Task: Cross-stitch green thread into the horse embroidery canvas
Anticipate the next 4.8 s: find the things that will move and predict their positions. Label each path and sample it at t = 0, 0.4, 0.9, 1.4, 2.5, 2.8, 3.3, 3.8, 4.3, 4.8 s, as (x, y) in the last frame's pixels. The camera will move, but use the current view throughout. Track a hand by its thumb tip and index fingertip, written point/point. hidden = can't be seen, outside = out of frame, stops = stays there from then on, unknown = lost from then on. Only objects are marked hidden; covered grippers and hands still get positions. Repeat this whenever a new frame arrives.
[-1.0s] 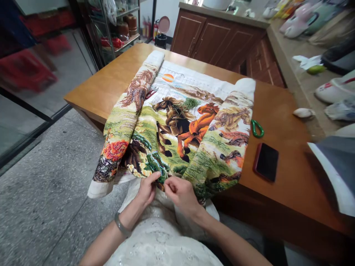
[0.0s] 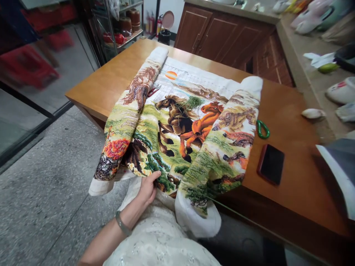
left hand: (161, 171)/(156, 169) (163, 172)/(157, 163) (165, 172)/(159, 163) (165, 173)/(159, 162) (165, 175)/(159, 164) (164, 176)/(159, 170) (164, 176)/(158, 171) (163, 175)/(159, 173) (163, 175)/(158, 174) (164, 175)/(159, 170)

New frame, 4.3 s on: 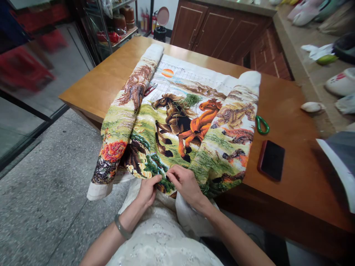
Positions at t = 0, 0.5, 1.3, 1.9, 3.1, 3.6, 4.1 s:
left hand: (162, 175)/(157, 174) (163, 175)/(159, 170) (165, 175)/(161, 167) (165, 175)/(160, 165) (160, 170)/(156, 167) (160, 168)/(153, 160) (163, 173)/(158, 172)

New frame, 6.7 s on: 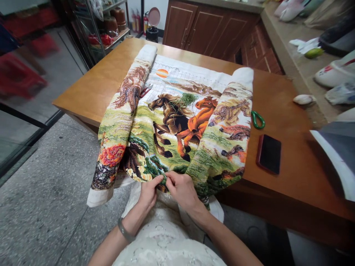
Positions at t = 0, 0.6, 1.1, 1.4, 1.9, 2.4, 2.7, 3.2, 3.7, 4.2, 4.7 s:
needle with green thread: (165, 175) (165, 175) (165, 176) (165, 176) (194, 174) (243, 171) (167, 175) stops

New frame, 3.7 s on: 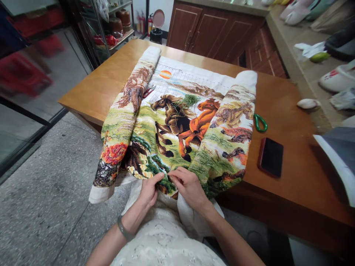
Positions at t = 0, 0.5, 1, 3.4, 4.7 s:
needle with green thread: (168, 174) (167, 174) (167, 175) (205, 176) (168, 174)
right hand: (172, 174)/(165, 178) (170, 173)/(166, 178) (172, 175)/(165, 178) (191, 176)/(187, 177) (172, 173)/(165, 177)

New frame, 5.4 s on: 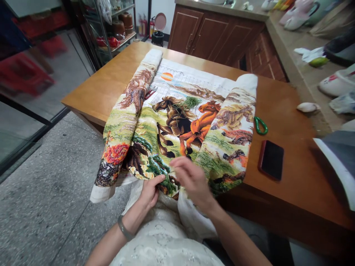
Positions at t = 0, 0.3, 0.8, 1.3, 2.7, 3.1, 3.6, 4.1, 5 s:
needle with green thread: (170, 166) (169, 170) (166, 176) stops

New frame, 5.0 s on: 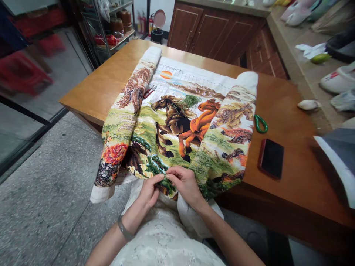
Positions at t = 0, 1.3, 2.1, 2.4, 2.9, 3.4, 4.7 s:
needle with green thread: (165, 174) hidden (162, 192) (168, 176) stops

